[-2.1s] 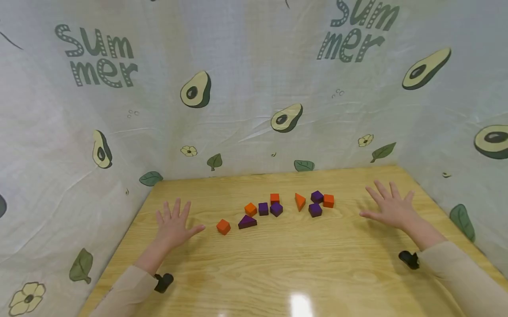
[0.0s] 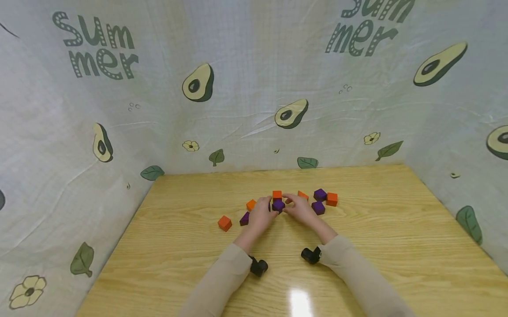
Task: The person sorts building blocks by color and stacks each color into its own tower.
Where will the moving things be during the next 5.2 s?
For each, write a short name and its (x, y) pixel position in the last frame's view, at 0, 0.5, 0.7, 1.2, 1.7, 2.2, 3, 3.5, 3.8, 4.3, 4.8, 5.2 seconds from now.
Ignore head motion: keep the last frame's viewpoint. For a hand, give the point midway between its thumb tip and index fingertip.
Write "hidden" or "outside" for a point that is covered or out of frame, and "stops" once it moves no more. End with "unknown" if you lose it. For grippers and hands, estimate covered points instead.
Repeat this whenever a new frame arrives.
purple cube block: (279, 206) (278, 206) (278, 206) (279, 210) (282, 213) (287, 215) (297, 222) stops
left hand: (277, 206) (279, 208) (279, 208) (279, 211) (281, 214) (288, 216) (298, 225) stops
right hand: (285, 204) (283, 205) (282, 207) (283, 212) (285, 216) (292, 218) (302, 226) (304, 223) (322, 203) (322, 208) (322, 209) (320, 215)

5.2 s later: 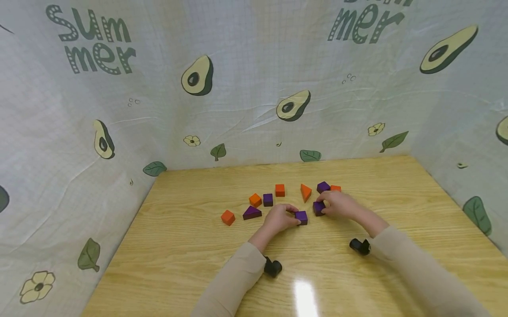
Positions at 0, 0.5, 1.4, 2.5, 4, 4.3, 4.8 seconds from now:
purple cube block: (318, 209) (314, 215) (312, 216) stops
right hand: (324, 209) (318, 216) (315, 219) (315, 218) (329, 187) stops

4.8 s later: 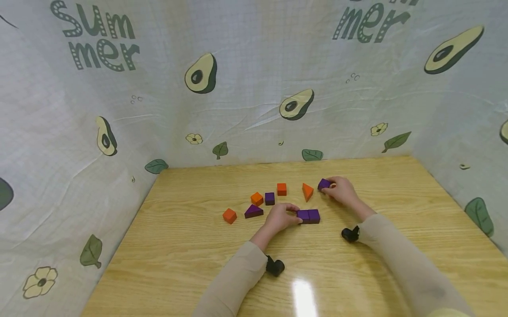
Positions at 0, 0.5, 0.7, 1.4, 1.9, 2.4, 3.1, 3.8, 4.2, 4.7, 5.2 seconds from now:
purple cube block: (324, 186) (322, 190) (320, 198) (316, 211) stops
left hand: (304, 218) (305, 218) (305, 218) (305, 218) (305, 217) (304, 217) (305, 217) (291, 200) (272, 196) (272, 200) (272, 201)
right hand: (328, 186) (327, 193) (325, 200) (320, 214) (319, 214) (320, 218) stops

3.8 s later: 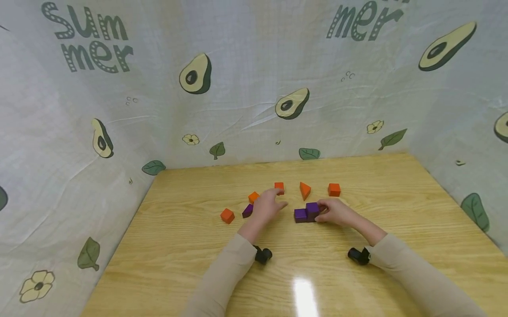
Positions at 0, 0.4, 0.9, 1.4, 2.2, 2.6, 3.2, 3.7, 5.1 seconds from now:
purple cube block: (267, 198) (267, 197) (268, 199) (268, 200) (269, 198) (272, 194) (285, 204) (295, 207) (301, 209)
left hand: (288, 199) (269, 196) (269, 200) (269, 200) (270, 200) (274, 196) (287, 206) (296, 210) (304, 211)

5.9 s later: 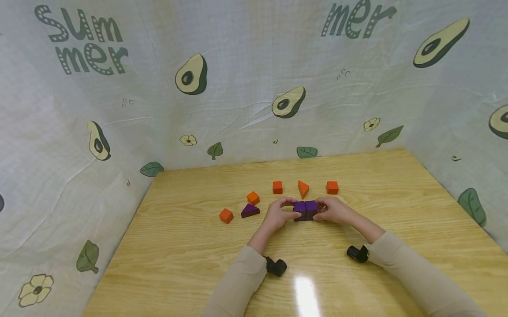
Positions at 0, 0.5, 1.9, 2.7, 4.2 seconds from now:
purple triangular block: (250, 210) (250, 210) (251, 209) (256, 212) (260, 207)
left hand: (303, 209) (290, 208) (249, 210) (253, 213) (259, 211)

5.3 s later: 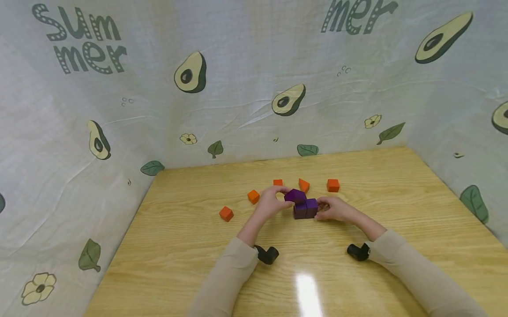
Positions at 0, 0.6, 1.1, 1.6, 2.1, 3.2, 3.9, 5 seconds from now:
purple triangular block: (295, 195) (305, 200) (305, 200) (305, 201) hidden (305, 201) stops
left hand: (295, 199) (305, 202) stops
right hand: (317, 214) (316, 213) (316, 213) (316, 211) (317, 211) (334, 207) (280, 194) (254, 197)

